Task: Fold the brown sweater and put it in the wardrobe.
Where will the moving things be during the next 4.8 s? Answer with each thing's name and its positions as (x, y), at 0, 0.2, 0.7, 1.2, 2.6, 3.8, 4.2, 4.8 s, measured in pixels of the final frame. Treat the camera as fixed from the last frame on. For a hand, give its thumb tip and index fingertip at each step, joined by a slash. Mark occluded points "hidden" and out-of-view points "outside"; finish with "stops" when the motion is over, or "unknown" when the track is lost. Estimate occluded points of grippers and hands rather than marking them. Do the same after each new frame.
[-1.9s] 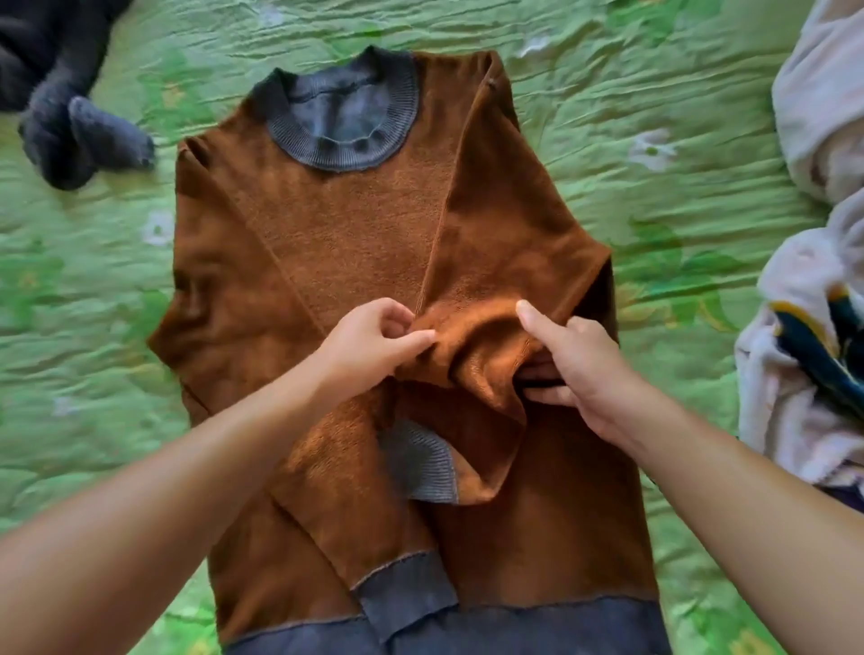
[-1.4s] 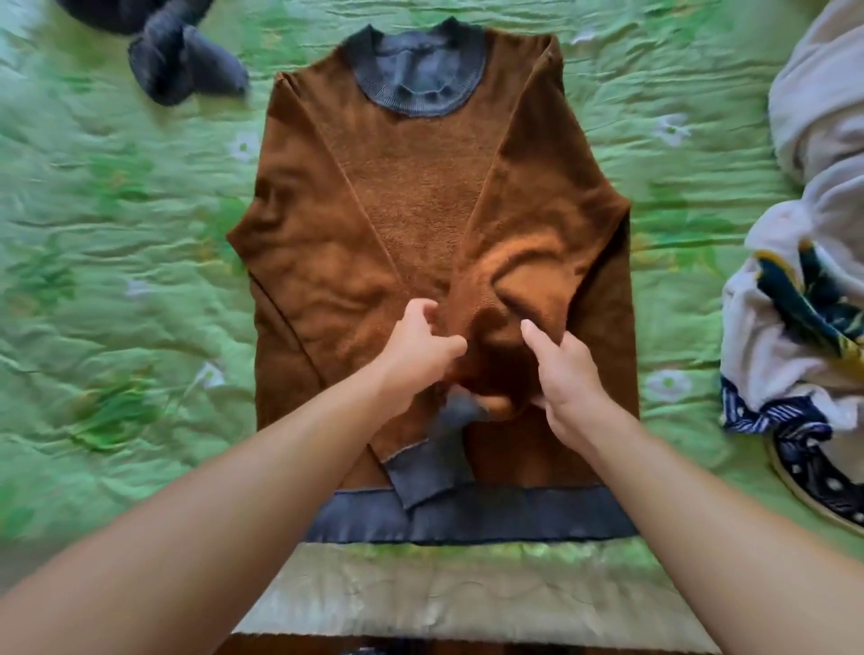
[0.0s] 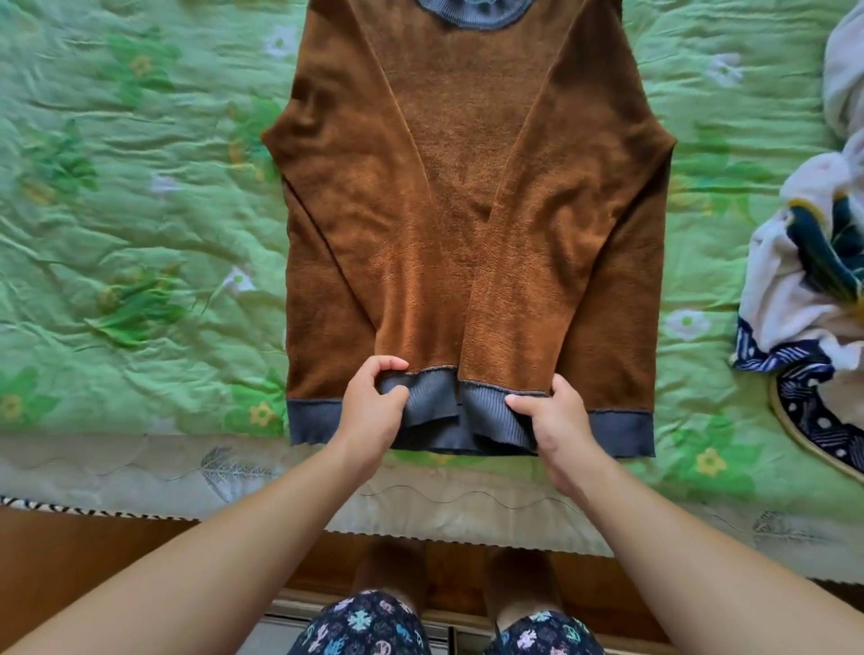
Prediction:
brown sweater with gray trim: (470, 216) (468, 218) (466, 223) (466, 224) (473, 114) (479, 275) (483, 230) (487, 228)
left hand: (399, 393)/(407, 367) (379, 395)/(392, 365) (417, 385)/(418, 354) (381, 445)/(405, 385) (383, 231)/(407, 209) (418, 251)/(421, 249) (414, 81)/(425, 67) (436, 152)/(429, 108)
right hand: (506, 400)/(516, 381) (511, 398)/(524, 385) (500, 411)/(512, 369) (538, 432)/(500, 387) (536, 231)/(520, 228) (549, 259)/(538, 250) (550, 104)/(547, 64) (498, 175)/(505, 130)

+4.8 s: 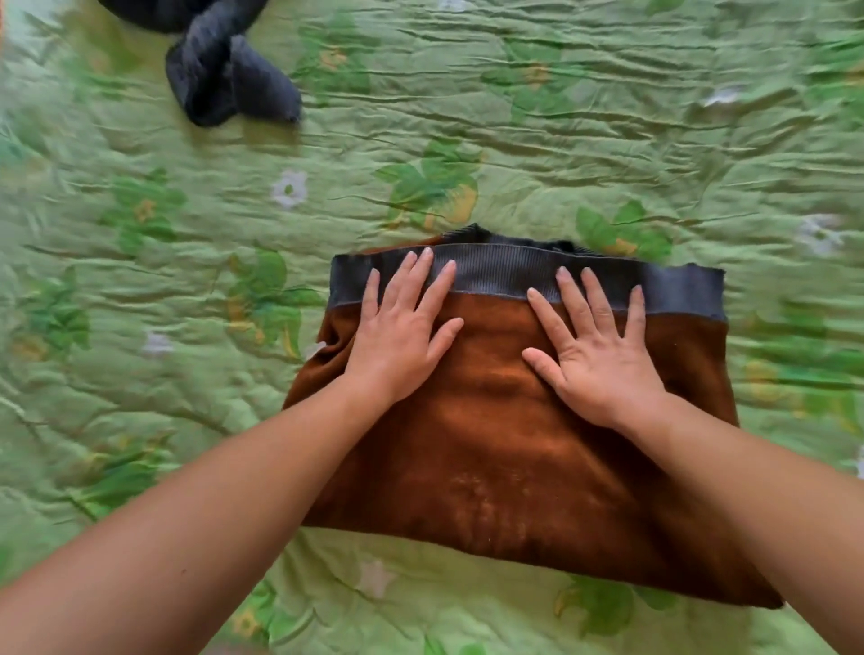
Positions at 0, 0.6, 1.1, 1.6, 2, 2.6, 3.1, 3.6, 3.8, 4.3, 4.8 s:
brown sweater with gray trim: (513, 412) (493, 411) (492, 427) (491, 455) (591, 426) (609, 402) (615, 420) (539, 437) (503, 404) stops
left hand: (454, 319)/(449, 266) (308, 250)/(306, 235) (328, 428)/(290, 396) (317, 510)/(292, 482) (693, 597)/(680, 524) (752, 595)/(739, 522) (586, 548)/(506, 465) (369, 383)/(325, 332) (399, 360)/(352, 297) (462, 397)/(449, 334) (396, 418)/(354, 356)
right hand: (528, 346)/(538, 288) (514, 333)/(527, 277) (391, 358)/(365, 305) (382, 342)/(362, 340) (635, 357)/(627, 346) (717, 388)/(683, 374) (608, 327)/(645, 283) (659, 419)/(657, 374) (617, 394)/(686, 335) (489, 386)/(497, 322) (583, 388)/(634, 332)

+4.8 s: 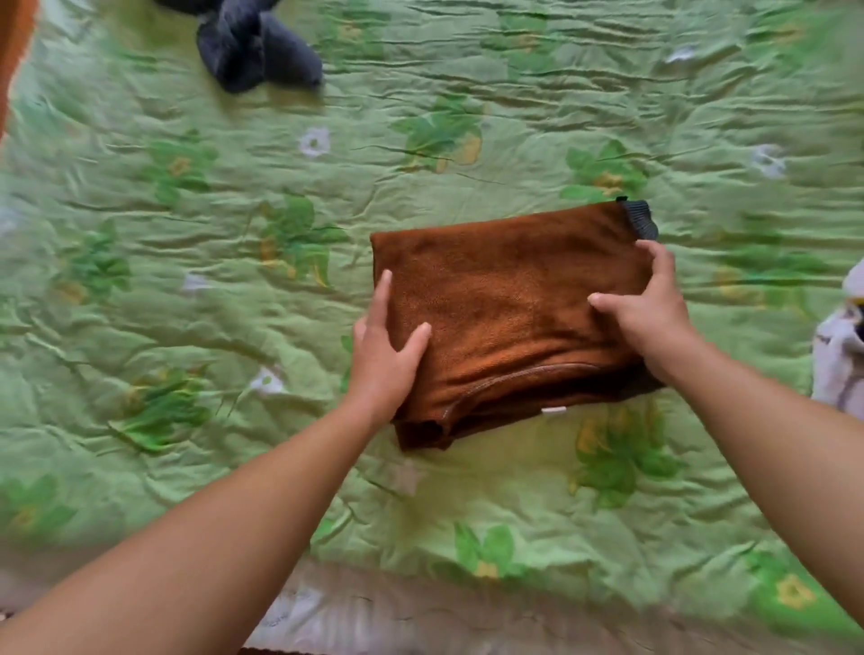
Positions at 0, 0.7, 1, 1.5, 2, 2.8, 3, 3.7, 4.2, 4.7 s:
brown sweater with gray trim: (516, 317) (846, 400) hidden hidden hidden hidden hidden hidden hidden hidden
left hand: (428, 326)/(391, 270) (731, 250)/(737, 92) unknown
right hand: (587, 297)/(628, 247) outside unknown

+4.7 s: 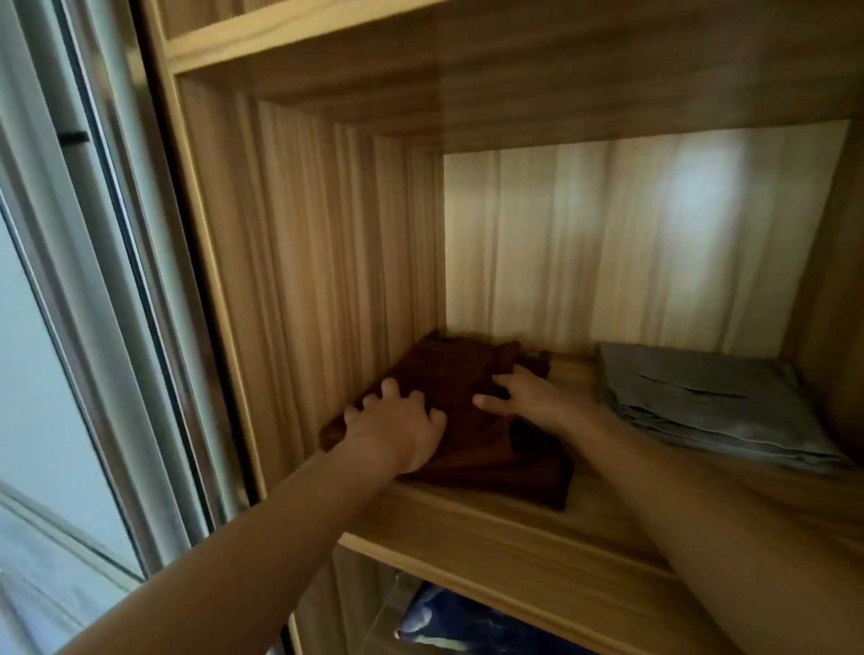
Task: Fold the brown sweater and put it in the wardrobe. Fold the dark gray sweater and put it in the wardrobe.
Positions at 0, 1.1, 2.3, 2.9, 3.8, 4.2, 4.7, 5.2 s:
brown sweater with gray trim: (459, 412) (451, 382) (483, 438) hidden hidden hidden hidden hidden
left hand: (436, 407)/(416, 401) (434, 430)/(441, 376) outside unknown
right hand: (466, 397)/(480, 384) (494, 449)/(492, 387) unknown

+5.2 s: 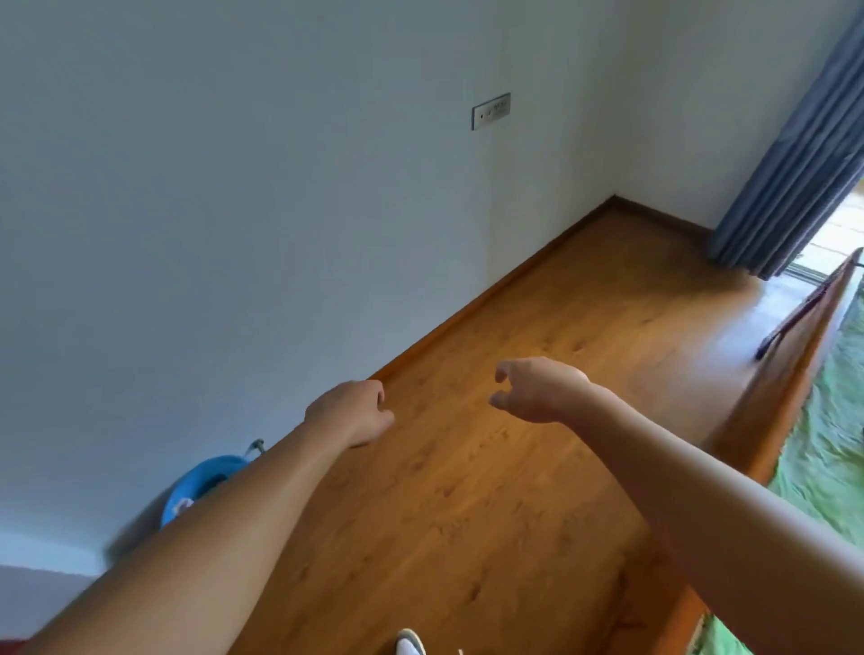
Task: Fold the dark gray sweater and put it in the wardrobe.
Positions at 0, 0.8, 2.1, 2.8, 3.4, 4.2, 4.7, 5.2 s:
left hand: (385, 409)/(381, 403) (733, 281)/(729, 276) outside outside outside outside outside outside
right hand: (488, 396)/(496, 377) (832, 318)/(848, 330) outside outside outside outside outside outside

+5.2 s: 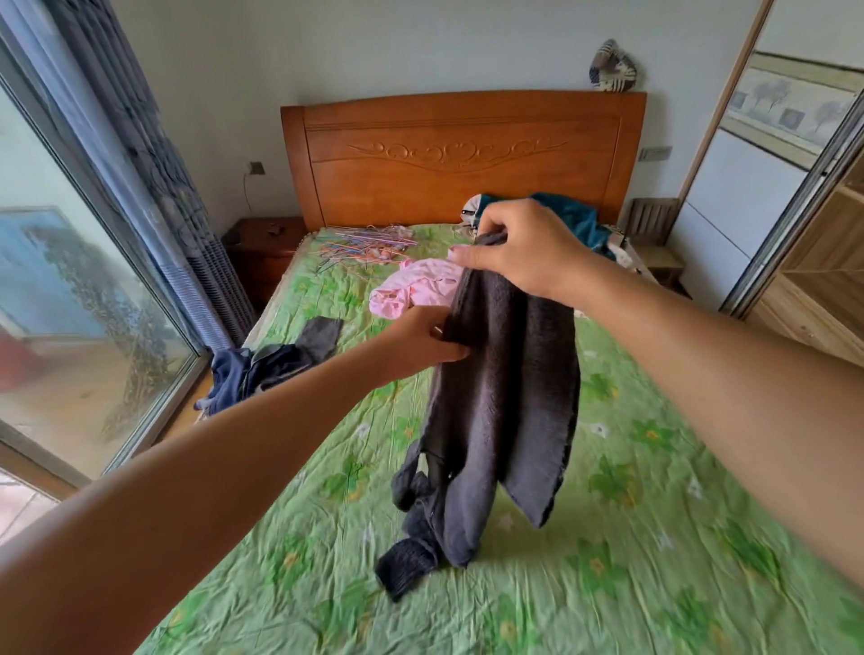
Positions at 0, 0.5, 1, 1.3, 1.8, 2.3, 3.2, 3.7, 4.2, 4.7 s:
dark gray knit sweater: (497, 398) (455, 424) (385, 426) (438, 446) (397, 405) (429, 341) (459, 360) (455, 94) (454, 295) (462, 456)
left hand: (462, 353)/(467, 339) (433, 285)/(445, 270) (326, 351)/(347, 304) (359, 351)/(355, 341) (341, 277)/(356, 282) (301, 214)/(288, 225) (374, 267)/(369, 260) outside (367, 296)/(362, 296) (399, 566)/(399, 567)
right hand: (449, 257)/(490, 253) (473, 358)/(485, 334) (393, 337)/(384, 331) (377, 319)/(391, 318) (505, 406)/(503, 397) (613, 194)/(609, 190) (549, 271)/(558, 258) outside (554, 249)/(541, 248) (545, 540)/(540, 542)

